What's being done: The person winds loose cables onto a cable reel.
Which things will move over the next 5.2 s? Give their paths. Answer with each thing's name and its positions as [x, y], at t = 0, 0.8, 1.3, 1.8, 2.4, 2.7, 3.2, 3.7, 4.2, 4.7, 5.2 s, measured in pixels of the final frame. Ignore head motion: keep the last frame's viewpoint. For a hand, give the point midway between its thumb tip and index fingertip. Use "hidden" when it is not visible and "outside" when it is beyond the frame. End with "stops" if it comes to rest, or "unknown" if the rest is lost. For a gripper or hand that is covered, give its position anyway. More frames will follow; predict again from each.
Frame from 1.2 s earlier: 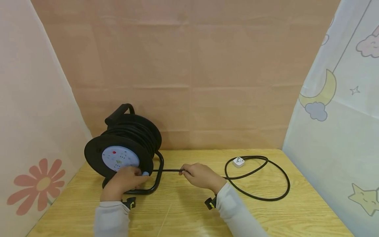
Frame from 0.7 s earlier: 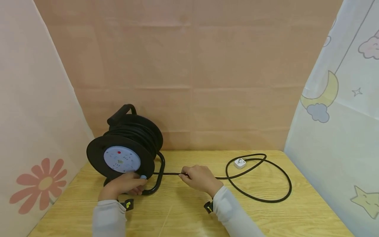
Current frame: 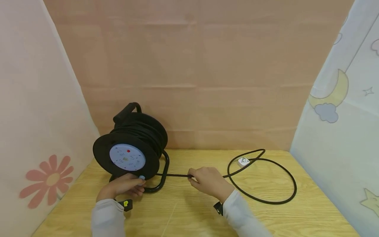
black cable with white plug: [229, 176] [246, 148] [247, 149] [244, 150] [239, 153] [235, 155] [229, 158] [225, 161] [221, 164] [215, 168] [215, 164]
left hand: [145, 188] [133, 187] [124, 183] [119, 180] [114, 177] [109, 173] [103, 164] [97, 159] [96, 152] [96, 147] [101, 144]
right hand: [193, 181] [260, 143] [261, 153] [253, 152] [247, 155] [244, 161] [238, 165] [231, 166] [225, 169] [218, 172] [218, 168]

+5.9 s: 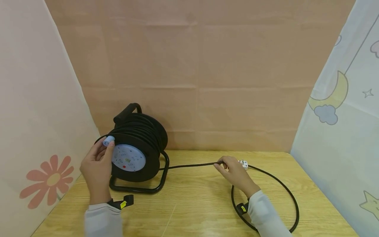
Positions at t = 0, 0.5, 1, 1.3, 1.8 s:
black cable with white plug: [215, 163] [214, 165] [212, 165] [208, 168] [202, 175]
left hand: [108, 141] [117, 140] [129, 143] [137, 147] [147, 156]
right hand: [218, 167] [216, 169] [213, 169] [209, 171] [203, 180]

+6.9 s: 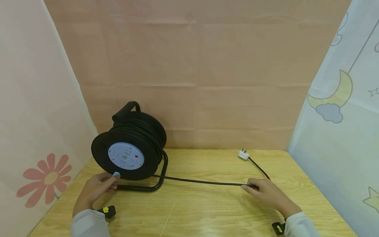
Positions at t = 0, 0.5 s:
left hand: [117, 181] [108, 175]

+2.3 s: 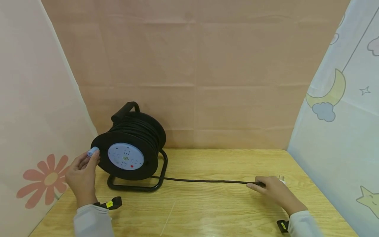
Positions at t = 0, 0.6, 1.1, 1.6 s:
black cable with white plug: [233, 182] [226, 181] [221, 187] [216, 187]
left hand: [93, 153] [93, 150] [96, 144] [103, 140]
right hand: [259, 191] [269, 190] [260, 193] [260, 197]

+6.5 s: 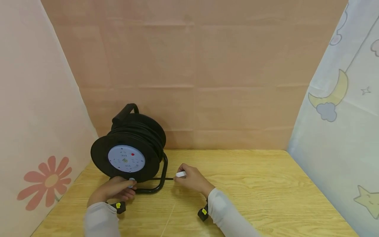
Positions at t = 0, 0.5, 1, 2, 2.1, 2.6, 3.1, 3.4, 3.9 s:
black cable with white plug: [172, 178] [170, 176] [163, 176] [151, 181] [150, 181] [146, 181] [144, 182] hidden hidden
left hand: [136, 189] [126, 187] [118, 183] [109, 176] [109, 176] [105, 172] [102, 171] [101, 170] [98, 166]
right hand: [177, 180] [168, 181] [161, 182] [201, 181] [203, 182] [224, 180] [239, 177] [245, 177] [250, 177]

